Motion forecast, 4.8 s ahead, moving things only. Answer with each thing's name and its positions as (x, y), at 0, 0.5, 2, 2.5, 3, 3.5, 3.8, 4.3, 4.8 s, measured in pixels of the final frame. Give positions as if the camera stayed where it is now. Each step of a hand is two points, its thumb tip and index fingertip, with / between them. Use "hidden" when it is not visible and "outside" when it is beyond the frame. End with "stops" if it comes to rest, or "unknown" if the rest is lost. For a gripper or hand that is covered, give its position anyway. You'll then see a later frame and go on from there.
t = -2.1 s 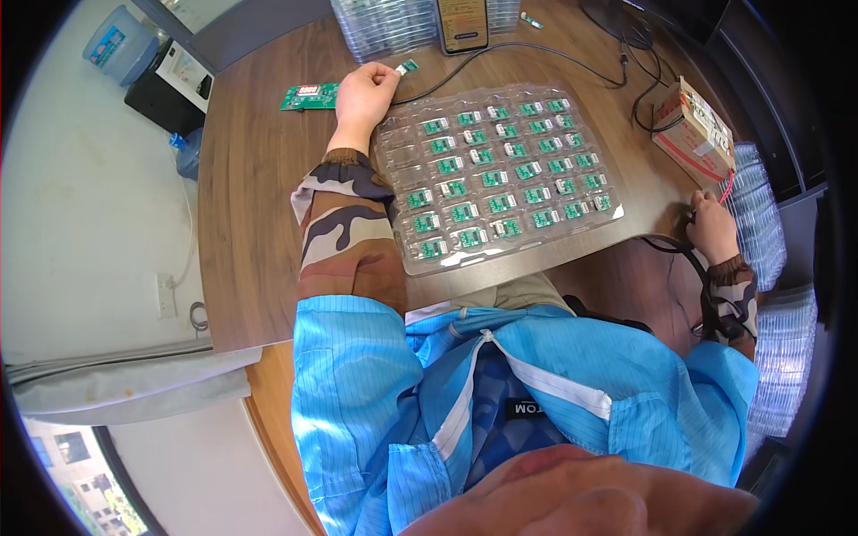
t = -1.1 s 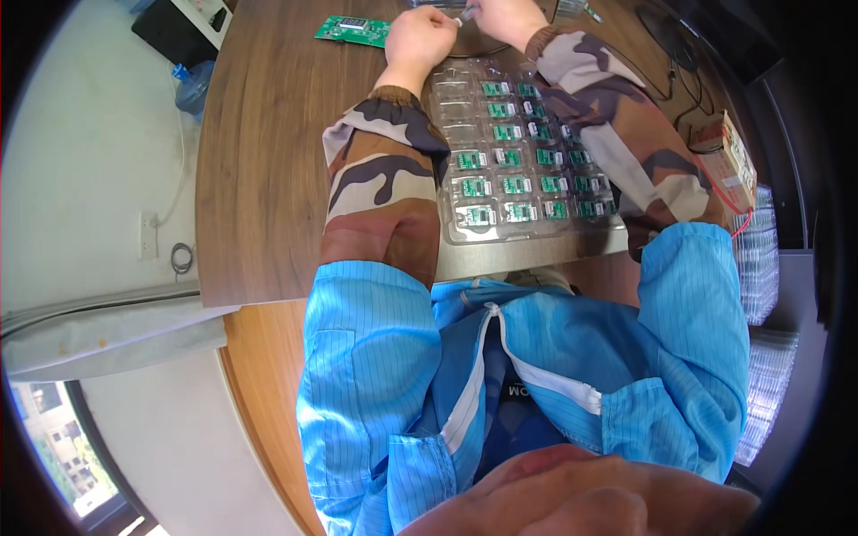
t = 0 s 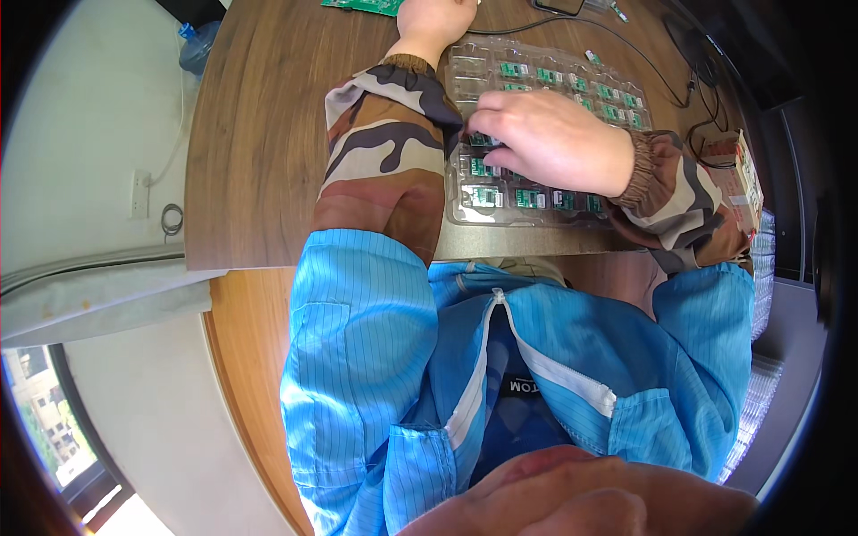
small green circuit module: (480, 138) (489, 120) outside outside outside stops
right hand: (499, 157)/(489, 131) (508, 116)/(499, 106) outside (510, 9)/(509, 1) (710, 255)/(716, 241) (707, 255)/(707, 247) stops

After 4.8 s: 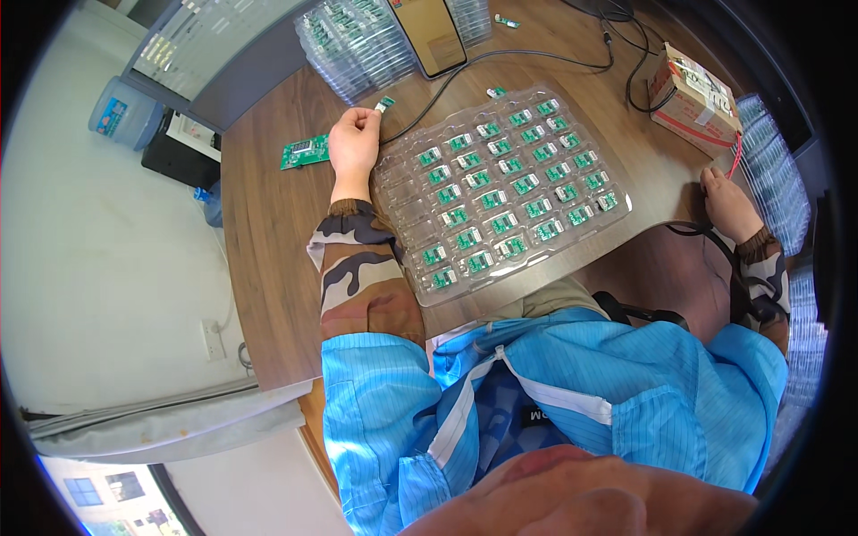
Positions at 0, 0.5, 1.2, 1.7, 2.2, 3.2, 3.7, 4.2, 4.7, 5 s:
small green circuit module: (495, 92) (495, 92) (495, 92) (495, 92) (602, 72) (757, 81) hidden hidden hidden hidden
small green circuit module: (386, 102) (383, 103) (384, 108) (382, 105) (384, 108) (362, 116) (363, 119) (362, 121) (378, 108) (378, 109)
white test cable plug: (379, 109) (376, 109) (377, 113) (375, 112) (377, 114) (358, 121) (359, 124) (359, 126) (372, 114) (372, 115)
left hand: (377, 113)/(371, 118) (373, 113)/(368, 118) (373, 117)/(370, 123) (372, 116)/(368, 121) (373, 117)/(370, 123) (354, 122)/(352, 130) (356, 124)/(354, 133) (355, 126)/(352, 134) (371, 116)/(366, 119) (370, 118)/(365, 123)
right hand: (714, 194)/(710, 185) (701, 153)/(702, 125) (453, 38)/(442, 4) (490, 60)/(494, 57) (489, 99)/(497, 89) (759, 92)/(758, 87) (752, 109)/(752, 104) (748, 104)/(749, 103) (747, 45)/(741, 30) (603, 88)/(594, 73)

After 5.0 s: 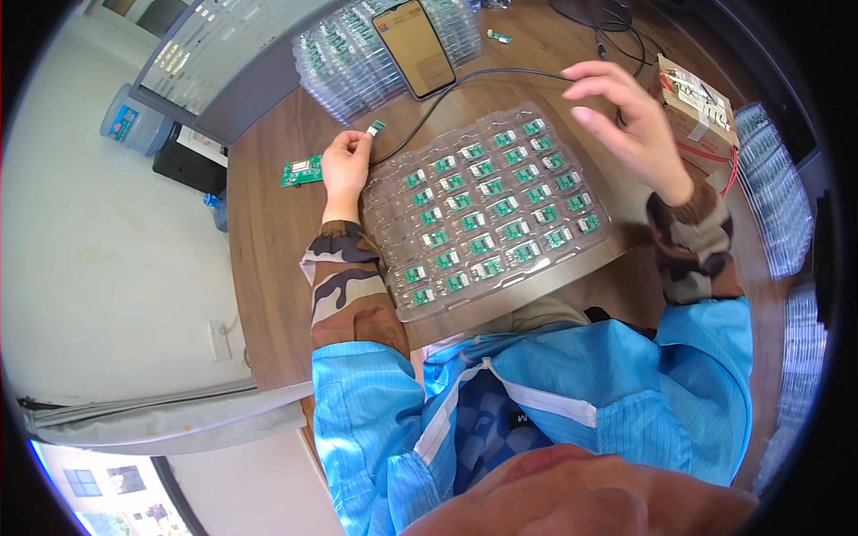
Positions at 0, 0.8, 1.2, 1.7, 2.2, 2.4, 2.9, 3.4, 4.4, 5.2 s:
right hand: (586, 111)/(577, 96) (535, 100)/(523, 100) (536, 103)/(524, 104) (532, 103)/(521, 106) (532, 105)/(521, 107) (530, 108)/(521, 108) (528, 110)/(521, 109) (530, 111)/(523, 109) (561, 106)/(551, 101) (707, 221)/(703, 195)

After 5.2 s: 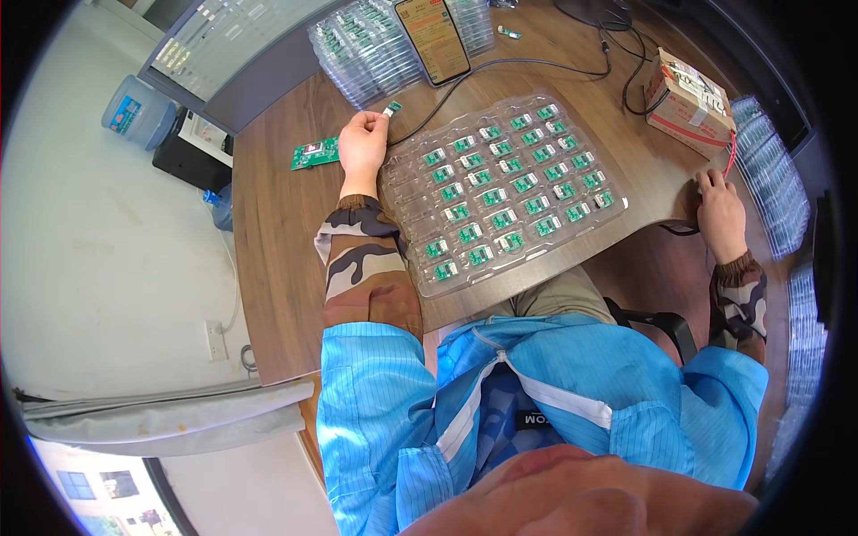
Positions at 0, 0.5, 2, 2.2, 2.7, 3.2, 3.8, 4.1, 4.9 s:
small green circuit module: (393, 108) (393, 107) (392, 108) (393, 107) (394, 107) (392, 108) (396, 107) (391, 108) (491, 89)
right hand: (707, 201)/(702, 176) (709, 193)/(706, 179) (700, 179)/(705, 181) (703, 182)/(704, 179) (709, 188)/(706, 178) (586, 101)/(589, 97) (398, 105)/(398, 103) (401, 98)/(400, 98) (492, 81)/(494, 71)

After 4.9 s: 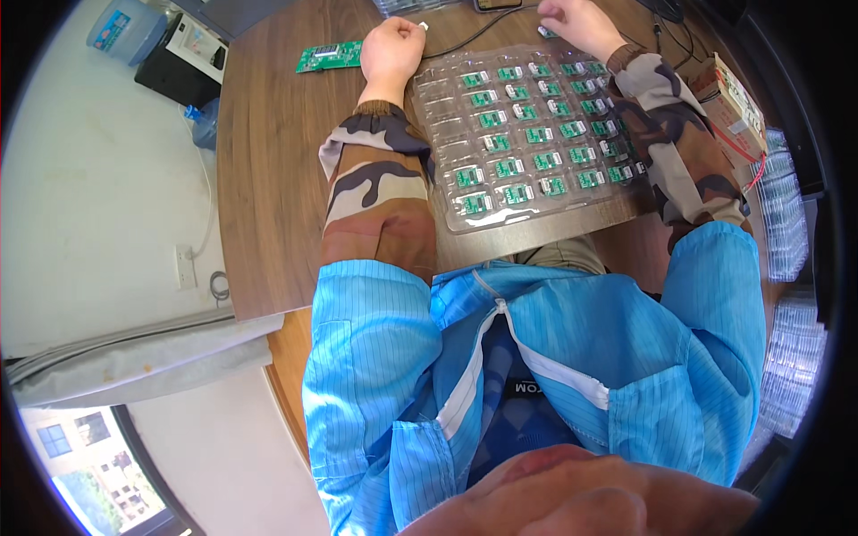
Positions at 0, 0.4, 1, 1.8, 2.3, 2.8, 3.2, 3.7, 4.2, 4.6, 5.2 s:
small green circuit module: (469, 177) (471, 182) (471, 180) (441, 26) (446, 20) (442, 16) (438, 15) stops
right hand: (547, 24)/(551, 15) (489, 191)/(478, 179) (491, 191)/(486, 175) (440, 23)/(441, 24) (449, 20)/(440, 14) (442, 13)/(439, 11) (438, 14)/(434, 9) (435, 18)/(434, 14) (528, 28)/(527, 18) (736, 202)/(740, 187) (733, 196)/(731, 186)

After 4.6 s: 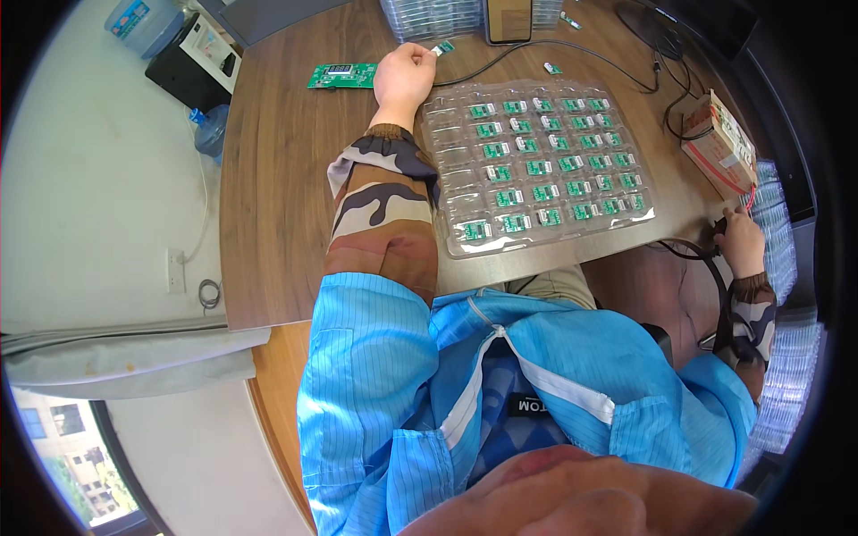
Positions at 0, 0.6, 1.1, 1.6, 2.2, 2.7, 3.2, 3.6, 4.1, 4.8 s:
small green circuit module: (445, 47) (444, 47) (443, 50) hidden hidden (441, 54) (441, 56) (441, 54) (423, 57) (411, 59)
white test cable plug: (436, 51) (435, 52) (435, 53) hidden hidden (433, 58) (433, 59) (432, 58) (417, 61) (404, 63)
right hand: (724, 231)/(728, 217) (721, 226)/(720, 216) (721, 226)/(718, 216) (720, 228)/(718, 217) (721, 223)/(721, 216) (562, 38)/(565, 14) (524, 17)/outside (540, 74)/(552, 68) (634, 133)/(629, 122) (764, 174)/(765, 172)

